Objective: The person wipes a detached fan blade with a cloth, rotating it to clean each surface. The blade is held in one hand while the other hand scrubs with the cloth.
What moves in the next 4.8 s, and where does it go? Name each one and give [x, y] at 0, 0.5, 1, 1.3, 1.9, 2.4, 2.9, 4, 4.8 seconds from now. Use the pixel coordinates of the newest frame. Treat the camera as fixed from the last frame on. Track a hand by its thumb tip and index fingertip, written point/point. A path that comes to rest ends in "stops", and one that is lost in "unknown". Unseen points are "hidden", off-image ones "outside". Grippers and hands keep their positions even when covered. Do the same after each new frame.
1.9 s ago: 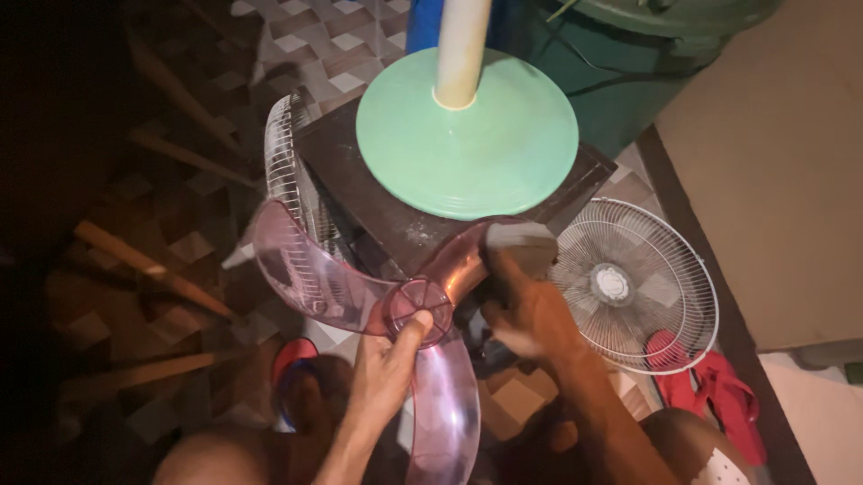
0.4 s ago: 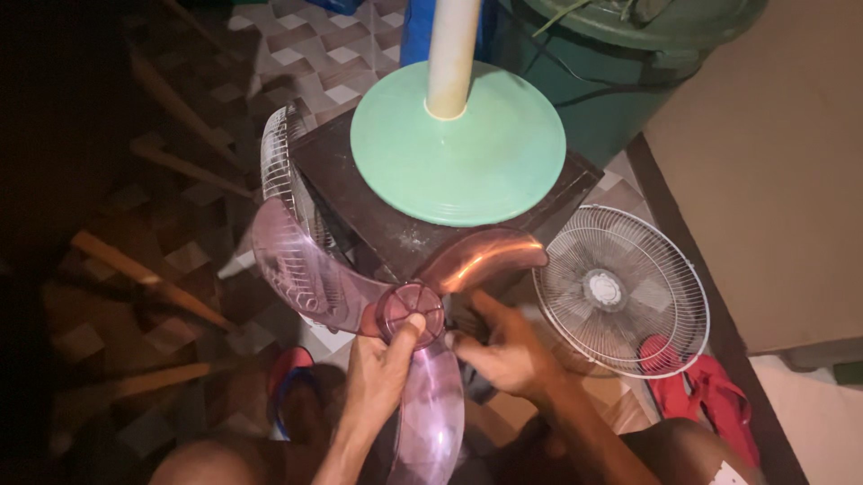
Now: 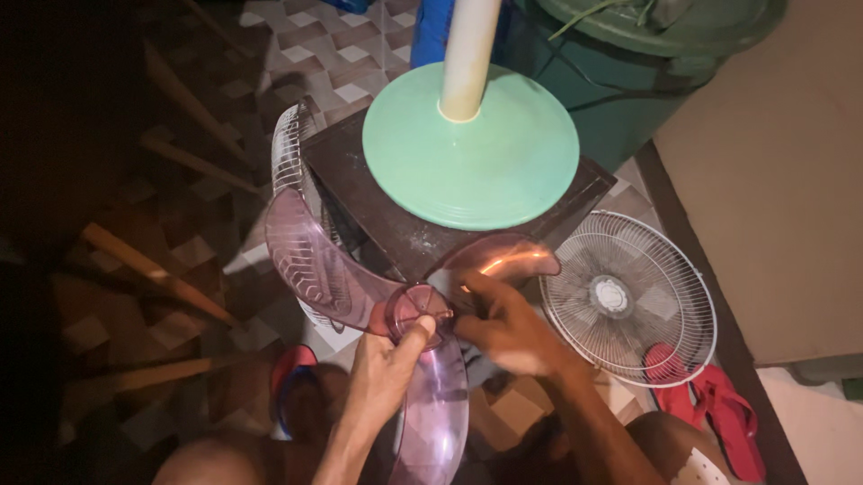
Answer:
translucent purple fan blade: [419, 315] [417, 316] [417, 313] [417, 314] [422, 315] [419, 313] [419, 311] [422, 312] [449, 316]
gray cloth: [458, 296] [443, 289] [473, 319] [480, 337] [492, 277] [445, 281] [495, 322] [514, 318] [572, 303]
left hand: [427, 322]/[421, 298] [424, 320]/[426, 303] [424, 318]/[420, 298] [425, 320]/[418, 299] [427, 321]/[422, 296] [425, 320]/[422, 294] [427, 317]/[421, 299] [430, 318]/[426, 302] [453, 333]/[463, 324]
right hand: [460, 328]/[443, 292] [447, 329]/[426, 287] [456, 332]/[465, 308] [487, 315]/[497, 270] [468, 286]/[471, 259] [447, 303]/[434, 291] [501, 288]/[520, 253] [563, 252]/[549, 255] [676, 230]/[640, 249]

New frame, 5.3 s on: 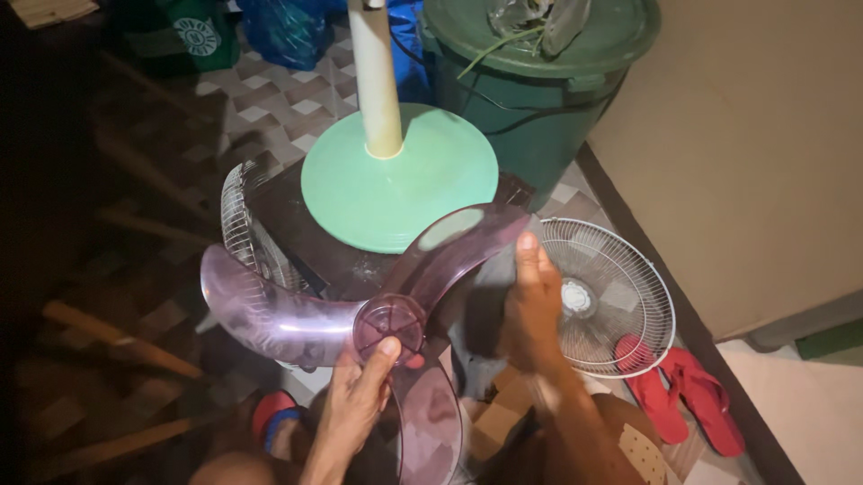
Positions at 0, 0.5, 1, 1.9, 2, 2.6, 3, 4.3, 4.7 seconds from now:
translucent purple fan blade: [390, 330] [389, 320] [392, 324] [391, 338] [390, 339] [365, 342] [354, 346] stops
gray cloth: [485, 307] [513, 278] [455, 335] [415, 289] [402, 296] [382, 310] [393, 323] [396, 310] [482, 344]
left hand: [390, 343]/[394, 323] [389, 335]/[398, 324] [393, 341]/[411, 350] [394, 347]/[387, 313] [392, 348]/[386, 315] [364, 351]/[367, 323] [352, 355]/[349, 320] [348, 349]/[359, 319] [348, 355]/[348, 322]
right hand: [531, 242]/[505, 245] [588, 230]/[552, 234] [447, 296]/[435, 297] [426, 307]/[414, 295] [420, 312]/[409, 300] [401, 330]/[378, 304] [402, 343]/[393, 329] [408, 350]/[404, 323] [489, 283]/[493, 280]

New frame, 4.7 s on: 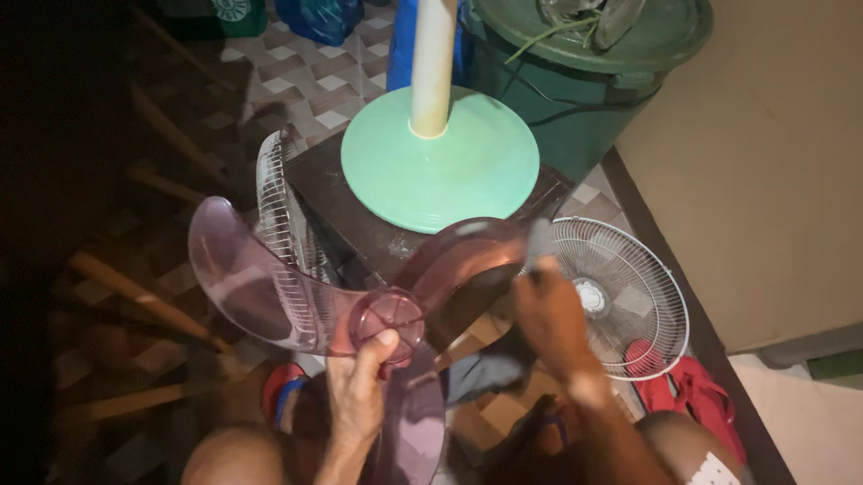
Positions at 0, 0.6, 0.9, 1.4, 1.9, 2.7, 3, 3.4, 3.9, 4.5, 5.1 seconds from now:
translucent purple fan blade: [387, 326] [407, 350] [399, 353] [389, 349] [350, 347] [418, 356] [405, 357] [398, 358] [403, 360] stops
gray cloth: [510, 337] [497, 359] [483, 354] [472, 327] [514, 320] [503, 288] [512, 300] [506, 298] [501, 290] [505, 282] [520, 293]
left hand: [383, 336]/[382, 303] [397, 355]/[408, 325] [389, 361]/[404, 334] [376, 360]/[389, 331] [337, 355]/[365, 340] [420, 365]/[423, 340] [408, 368]/[406, 336] [399, 366]/[402, 345] [404, 370]/[404, 350] [410, 372]/[404, 352] [404, 378]/[411, 362]
right hand: [522, 277]/[525, 275] [517, 294]/[486, 265] [520, 298]/[488, 270] [495, 320]/[479, 300] [540, 279]/[532, 239] [523, 277]/[508, 275] [530, 249]/[546, 246] [534, 258]/[532, 255] [516, 266]/[528, 249] [497, 268]/[530, 241] [544, 260]/[539, 245]

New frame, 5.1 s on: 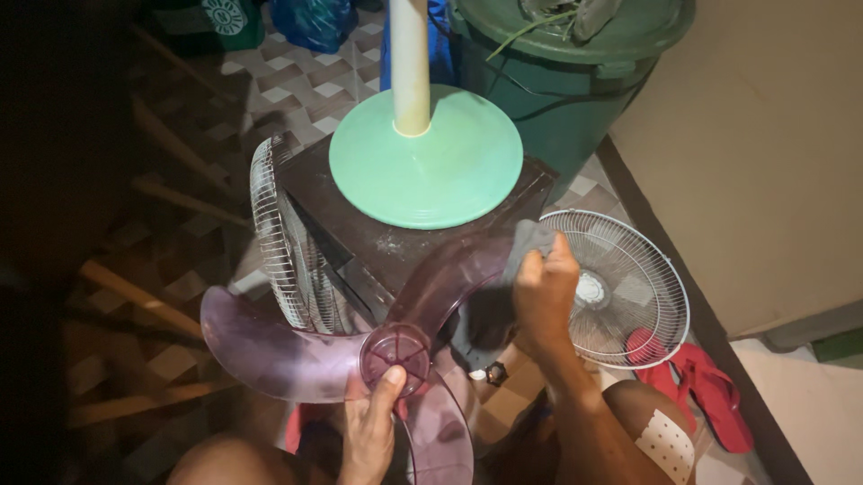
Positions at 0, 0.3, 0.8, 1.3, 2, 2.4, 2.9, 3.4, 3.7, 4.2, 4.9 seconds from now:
gray cloth: [506, 286] [484, 270] [505, 281] [485, 266] [520, 274] [482, 290] [489, 278] [516, 277] [507, 296] [514, 275] [509, 299]
left hand: [392, 373]/[401, 358] [396, 372]/[389, 346] [392, 372]/[400, 355] [401, 373]/[394, 341] [404, 377]/[412, 356] [393, 368]/[407, 355] [395, 367]/[411, 355] [397, 371]/[411, 352] [387, 368]/[402, 352] stops
right hand: [527, 252]/[522, 237] [471, 262]/[510, 231] [529, 252]/[528, 239] [477, 265]/[511, 230] [542, 252]/[537, 244] [493, 268]/[492, 260] [506, 259]/[502, 253] [552, 245]/[539, 257] [575, 242]/[545, 250] [532, 254]/[526, 254] [530, 251]/[531, 246]

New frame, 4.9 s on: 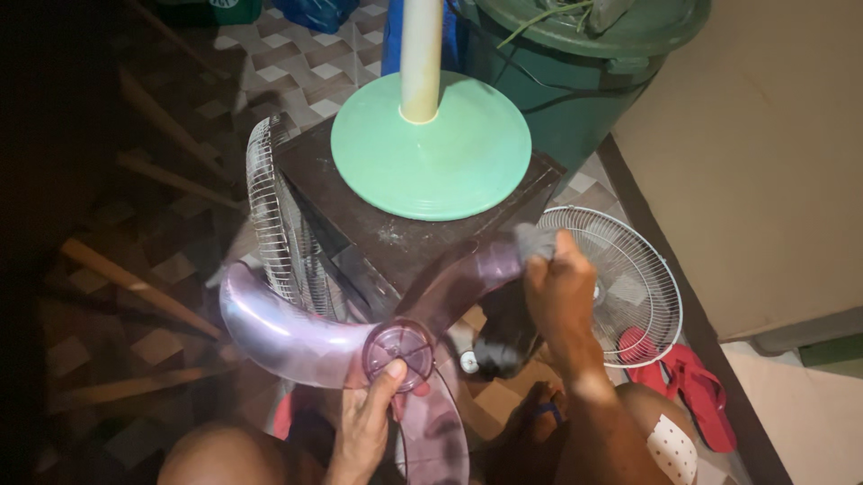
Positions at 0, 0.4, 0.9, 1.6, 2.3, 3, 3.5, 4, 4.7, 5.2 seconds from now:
translucent purple fan blade: [399, 356] [397, 354] [390, 348] [392, 347] [403, 357] [410, 363] [408, 374] [420, 372] [404, 359] [429, 349]
gray cloth: [515, 296] [520, 295] [490, 290] [533, 276] [519, 276] [522, 260] [501, 282] [524, 300] [512, 305] [529, 275]
left hand: [394, 364]/[404, 342] [386, 365]/[405, 342] [381, 362]/[399, 339] [382, 359]/[404, 340] [395, 369]/[409, 349] [388, 367]/[420, 363] [356, 370]/[415, 376] [408, 421]/[369, 375] [397, 354]/[412, 337] [424, 344]/[439, 348]
right hand: [539, 248]/[540, 243] [569, 257]/[551, 271] [506, 274]/[507, 282] [608, 237]/[551, 248] [534, 256]/[524, 269] [594, 247]/[531, 249] [592, 248]/[541, 245] [614, 243]/[570, 238] [498, 315]/[525, 269] [537, 227]/[538, 202]

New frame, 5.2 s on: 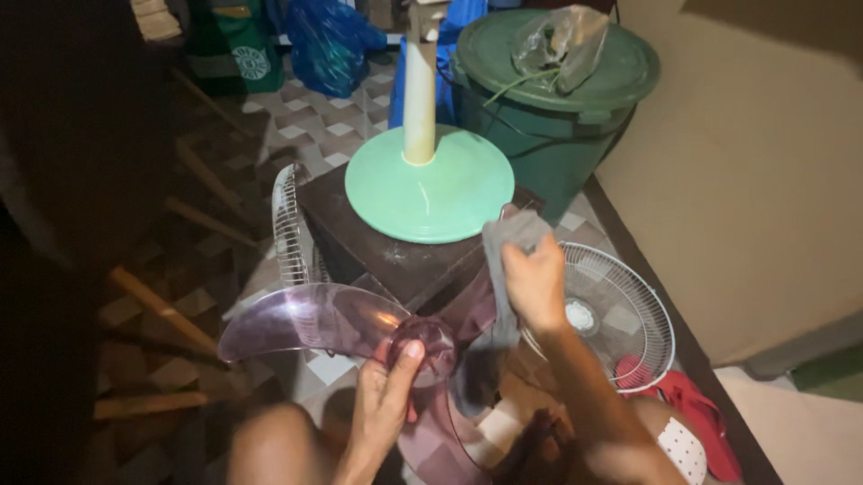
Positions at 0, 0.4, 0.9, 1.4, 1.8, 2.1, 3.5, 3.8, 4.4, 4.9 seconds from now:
translucent purple fan blade: [421, 352] [429, 333] [395, 328] [386, 325] [380, 327] [363, 330] [366, 351] [355, 365] stops
gray cloth: [504, 290] [518, 266] [454, 303] [425, 306] [435, 300] [456, 319] [446, 331] [455, 322] [416, 366] [454, 312]
left hand: [416, 345]/[430, 353] [420, 325]/[431, 332] [383, 318]/[397, 334] [378, 318]/[392, 328] [370, 320]/[386, 322] [347, 324]/[372, 348] [355, 343]/[367, 374] [344, 359]/[359, 383] [340, 356]/[364, 375] [342, 360]/[365, 378]
right hand: [508, 249]/[509, 230] [519, 256]/[527, 240] [446, 347]/[452, 329] [422, 314]/[433, 292] [439, 325]/[439, 286] [481, 318]/[475, 308] [444, 325]/[458, 310] [449, 325]/[451, 309] [425, 346]/[423, 325] [450, 314]/[446, 289]

